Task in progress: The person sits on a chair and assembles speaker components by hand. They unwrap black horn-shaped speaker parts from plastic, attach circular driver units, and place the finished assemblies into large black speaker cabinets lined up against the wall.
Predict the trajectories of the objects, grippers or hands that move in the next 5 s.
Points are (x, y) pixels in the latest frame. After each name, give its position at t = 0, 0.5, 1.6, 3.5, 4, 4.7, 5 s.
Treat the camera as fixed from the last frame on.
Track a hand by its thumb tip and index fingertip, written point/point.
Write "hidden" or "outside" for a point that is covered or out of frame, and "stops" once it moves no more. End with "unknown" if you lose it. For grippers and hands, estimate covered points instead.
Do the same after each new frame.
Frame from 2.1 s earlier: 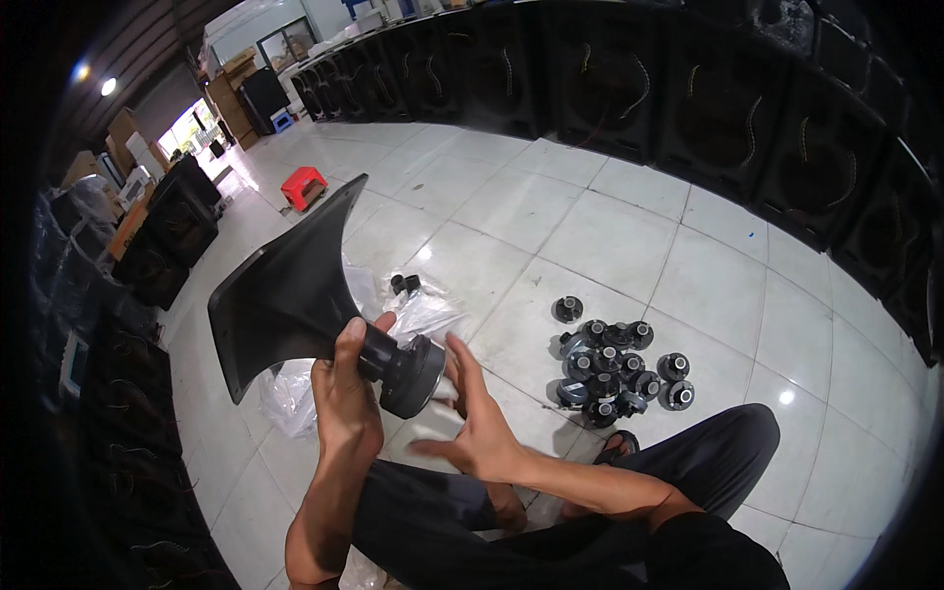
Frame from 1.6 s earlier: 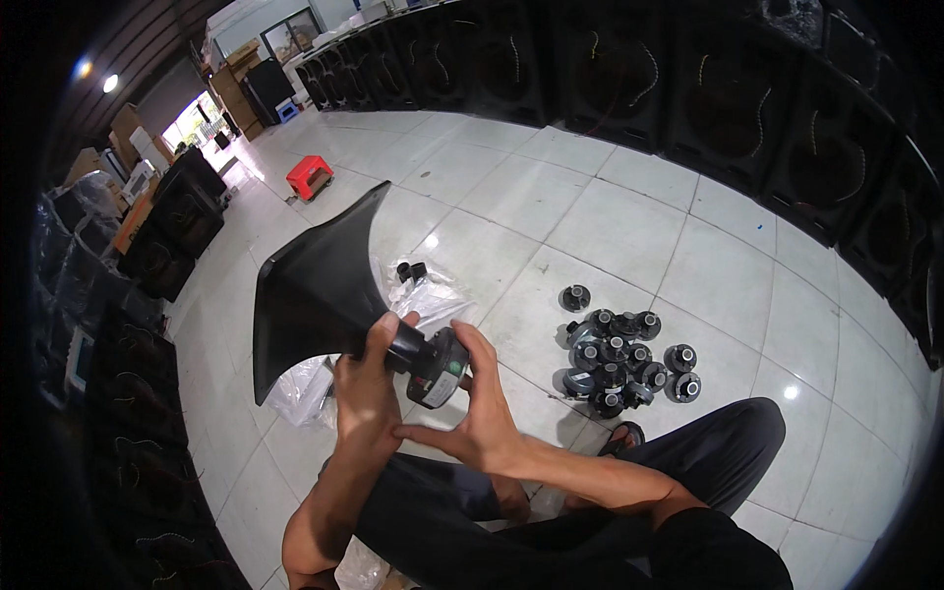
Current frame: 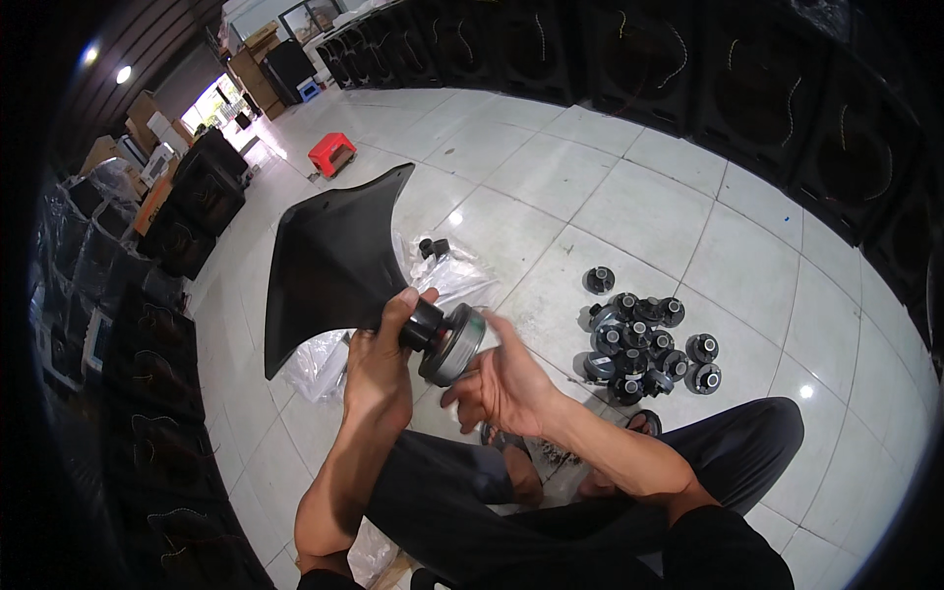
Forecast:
black speaker horn: (336, 268) (338, 269) (342, 388) (814, 517) hidden hidden hidden
round black and silver driver unit: (454, 345) (449, 352) (499, 390) (858, 358) hidden hidden hidden
left hand: (409, 299)/(413, 294) (401, 294)/(423, 304) (386, 284)/(416, 305) (849, 405)/(836, 412) (874, 508)/(862, 509) unknown
right hand: (494, 308)/(438, 352) (511, 296)/(480, 313) (476, 458)/(459, 374) (866, 399)/(841, 386) unknown

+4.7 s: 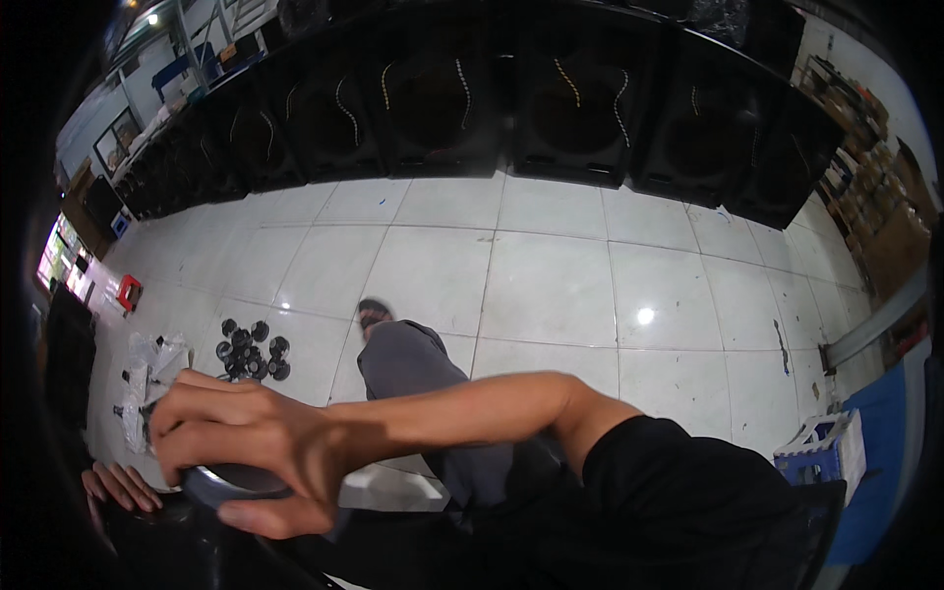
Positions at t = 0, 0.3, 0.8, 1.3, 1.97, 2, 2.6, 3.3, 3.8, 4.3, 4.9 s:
black speaker horn: (199, 549) (243, 488) (183, 381) (405, 180) (606, 76) (607, 77) hidden hidden hidden hidden hidden
round black and silver driver unit: (236, 484) (349, 356) (234, 263) (441, 107) (603, 49) (603, 49) hidden hidden hidden hidden hidden
right hand: (248, 514)/(182, 476) (352, 383)/(302, 339) (266, 340)/(280, 206) (430, 155)/(414, 142) (619, 60)/(612, 54) (620, 59)/(615, 54) (513, 51)/(511, 45) (244, 228)/(237, 221) (261, 285)/(260, 275) (250, 298)/(252, 288) (238, 321)/(237, 307)

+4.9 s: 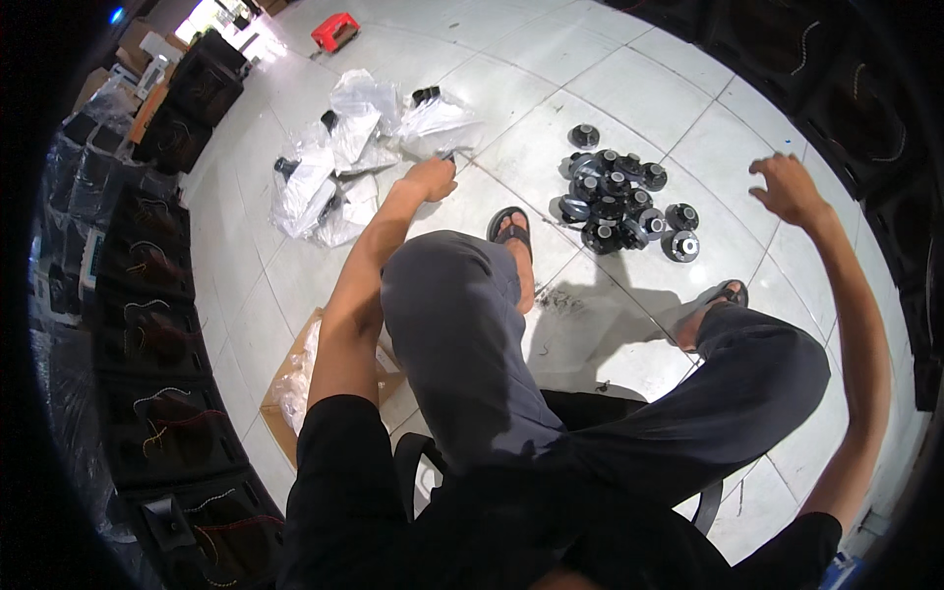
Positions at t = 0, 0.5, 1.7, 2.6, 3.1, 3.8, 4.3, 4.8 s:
black speaker horn: (437, 118) (437, 118) (566, 119) (603, 119) (614, 120) (623, 126) (631, 115) (647, 74)
clear plastic bag with white wrapping: (441, 128) (445, 124) (545, 75) (591, 132) (598, 156) (623, 175) (640, 164) (641, 131)
left hand: (452, 183)/(445, 180) (435, 144)/(428, 137) (489, 44)/(500, 57) (567, 78)/(575, 45) (593, 127)/(598, 112) (586, 178)/(591, 144) (606, 122)/(588, 110) (608, 103)/(601, 69)
right hand: (755, 198)/(757, 179) (688, 282)/(710, 248) (600, 117)/(599, 71) (640, 157)/(631, 111) (632, 140)/(645, 110) (645, 123)/(648, 114) (653, 94)/(661, 110) (681, 70)/(690, 72)

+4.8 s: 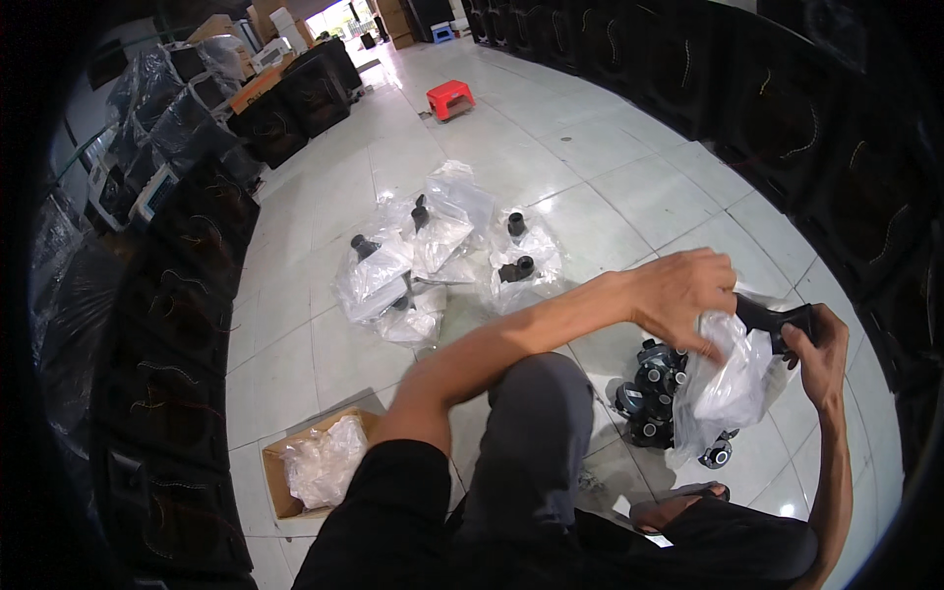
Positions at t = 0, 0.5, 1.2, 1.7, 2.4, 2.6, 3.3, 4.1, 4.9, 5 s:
black speaker horn: (752, 322) (731, 363) (725, 364) (719, 355) (703, 323) (725, 290) (753, 270) (744, 306) (696, 359) (697, 355)
clear plastic bag with white wrapping: (723, 381) (706, 401) (705, 398) (700, 397) (660, 362) (662, 344) (709, 321) (705, 336) (730, 296) (730, 292)
left hand: (706, 361)/(714, 317) (661, 375)/(693, 360) (663, 409)/(680, 371) (692, 344)/(698, 291) (670, 263)/(675, 279) (684, 267)/(671, 251) (698, 320)/(697, 280) (685, 347)/(684, 300) (709, 290)/(720, 233) (709, 296)/(714, 232)
right hand: (786, 333)/(792, 328) (776, 394)/(784, 355) (768, 398)/(770, 355) (750, 400)/(761, 358) (725, 402)/(745, 364) (745, 373)/(772, 333) (780, 337)/(802, 309) (741, 360)/(756, 368) (759, 360)/(763, 330) (759, 359)/(763, 329)

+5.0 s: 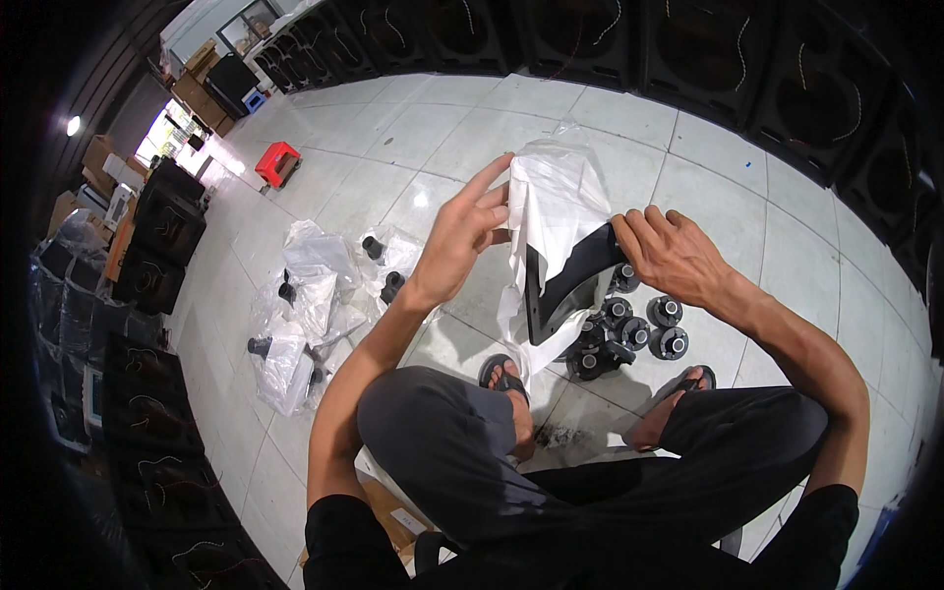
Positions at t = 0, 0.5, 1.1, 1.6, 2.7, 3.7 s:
black speaker horn: (568, 283) (548, 292) (550, 321) (550, 364) (622, 226) (629, 231)
clear plastic bag with white wrapping: (553, 209) (541, 221) (504, 285) (499, 335) (296, 542) (344, 542)
left hand: (524, 230)/(508, 161) (499, 213)/(503, 180) (491, 212)/(505, 218) (501, 276)/(510, 284) (308, 548)/(289, 544) (346, 534)/(310, 530)
right hand: (640, 249)/(624, 219) (631, 263)/(617, 239) (620, 310)/(599, 282) (624, 350)/(601, 327) (640, 261)/(652, 256) (648, 263)/(660, 256)

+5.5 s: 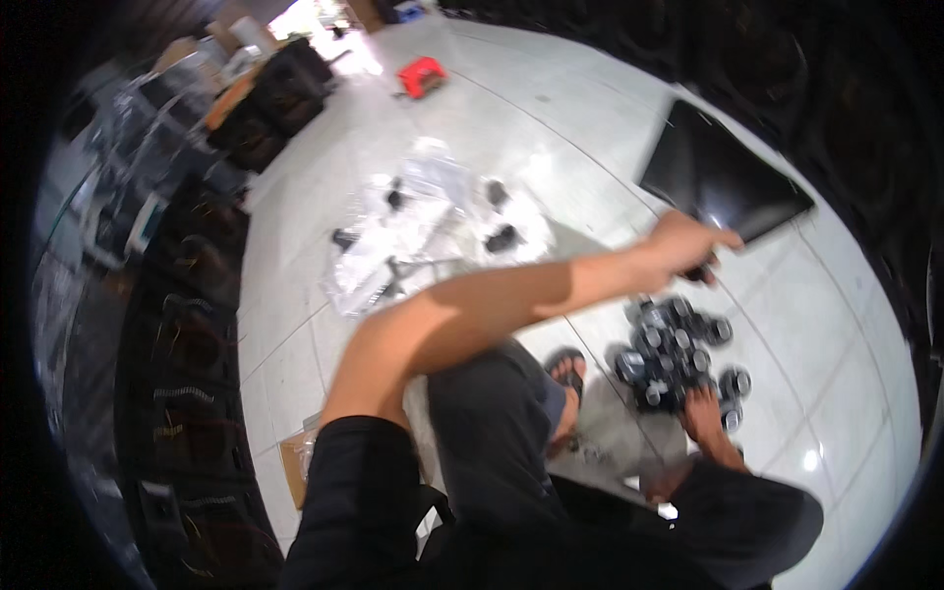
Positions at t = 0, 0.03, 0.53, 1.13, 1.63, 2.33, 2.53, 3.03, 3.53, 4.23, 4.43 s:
black speaker horn: (718, 184) (715, 169) (699, 162) (630, 103) (662, 115) (699, 118) (698, 110) (739, 104) (786, 313) (772, 213) (714, 268)
round black and silver driver unit: hidden hidden (697, 377) (825, 189) (784, 198) (790, 264) (791, 265) (819, 269) (831, 286) (844, 307) (803, 315)
left hand: (726, 226)/(715, 239) (729, 229)/(714, 244) (721, 217)/(703, 232) (687, 100)/(725, 146) (727, 117)/(768, 160) (773, 154)/(768, 206) (778, 150)/(779, 193) (813, 184)/(815, 186) (767, 399)/(795, 357) (694, 117)/(735, 186) (693, 87)/(746, 175)
right hand: (671, 410)/(685, 383) (673, 408)/(685, 382) (685, 389)/(692, 371) (814, 230)/(848, 222) (765, 244)/(799, 227) (785, 272)/(766, 242) (787, 266)/(779, 232) (854, 277)/(808, 220) (844, 258)/(777, 267) (871, 270)/(826, 268) (827, 272)/(785, 284)

